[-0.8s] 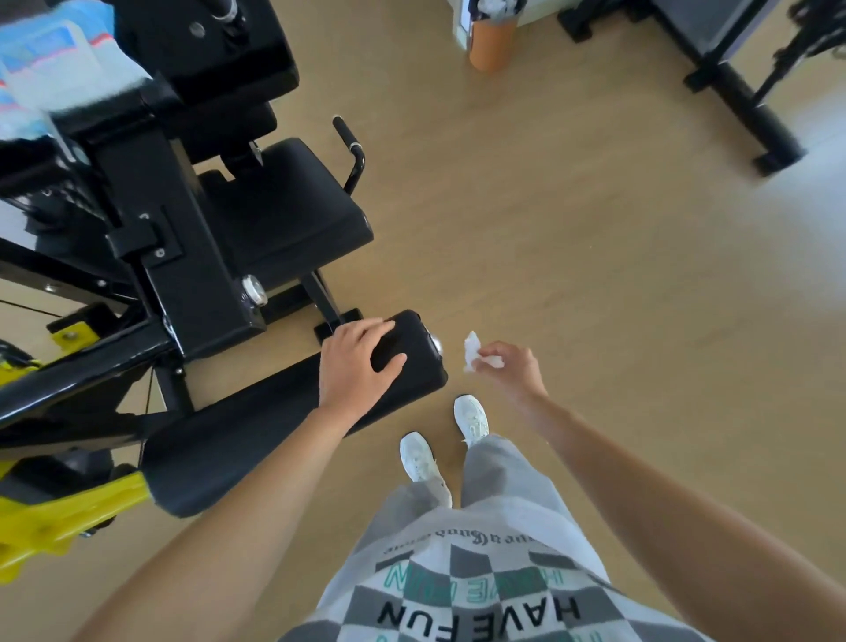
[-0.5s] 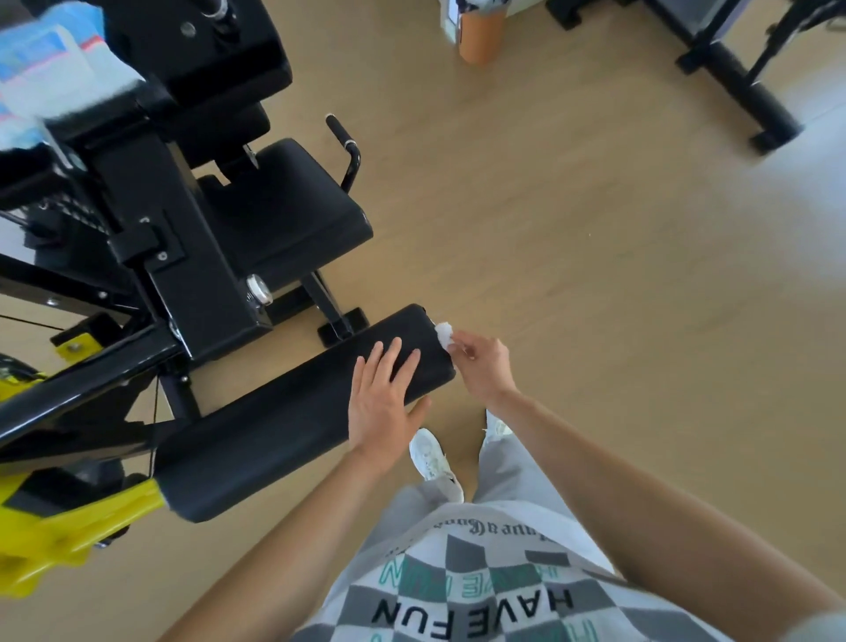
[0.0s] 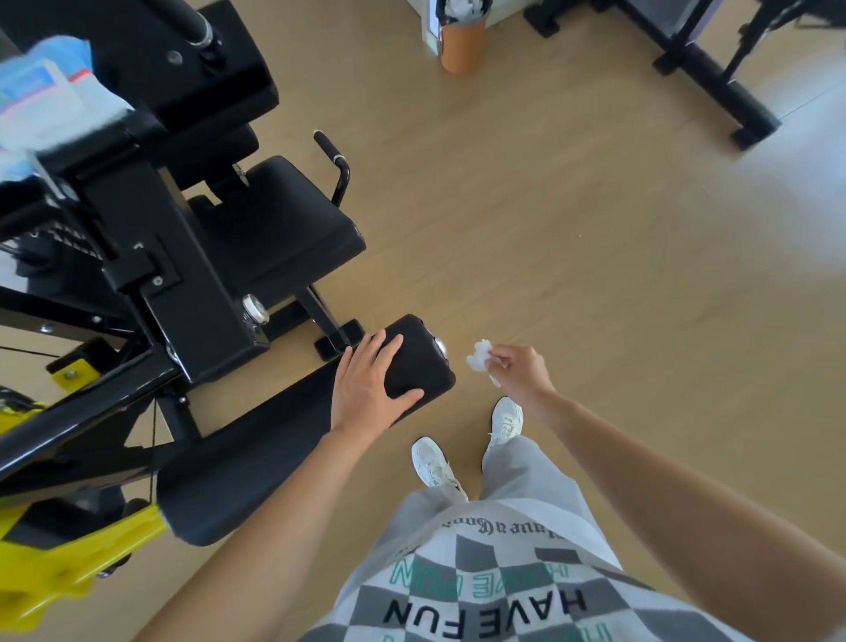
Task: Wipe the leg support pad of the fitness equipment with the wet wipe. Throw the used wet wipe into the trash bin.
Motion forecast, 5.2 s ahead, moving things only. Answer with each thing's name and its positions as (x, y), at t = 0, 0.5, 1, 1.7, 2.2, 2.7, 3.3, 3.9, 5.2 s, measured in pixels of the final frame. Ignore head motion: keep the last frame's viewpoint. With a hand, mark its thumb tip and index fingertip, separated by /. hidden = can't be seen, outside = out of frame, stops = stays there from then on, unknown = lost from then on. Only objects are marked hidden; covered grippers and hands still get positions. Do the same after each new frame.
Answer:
white wet wipe: (480, 356) (458, 374) (441, 342) (445, 345) (477, 410) (545, 312) (633, 185) outside outside
left hand: (419, 388)/(395, 335) (417, 378)/(391, 328) (414, 370)/(389, 325) (404, 357)/(387, 320) (401, 354)/(387, 323) (536, 288)/(518, 274) (609, 185)/(613, 174) outside outside
right hand: (493, 361)/(485, 369) (470, 382)/(480, 400) (452, 354)/(446, 346) (455, 355)/(445, 342) (488, 405)/(487, 411) (555, 318)/(553, 305) (655, 180)/(661, 184) (589, 5)/(592, 1) outside

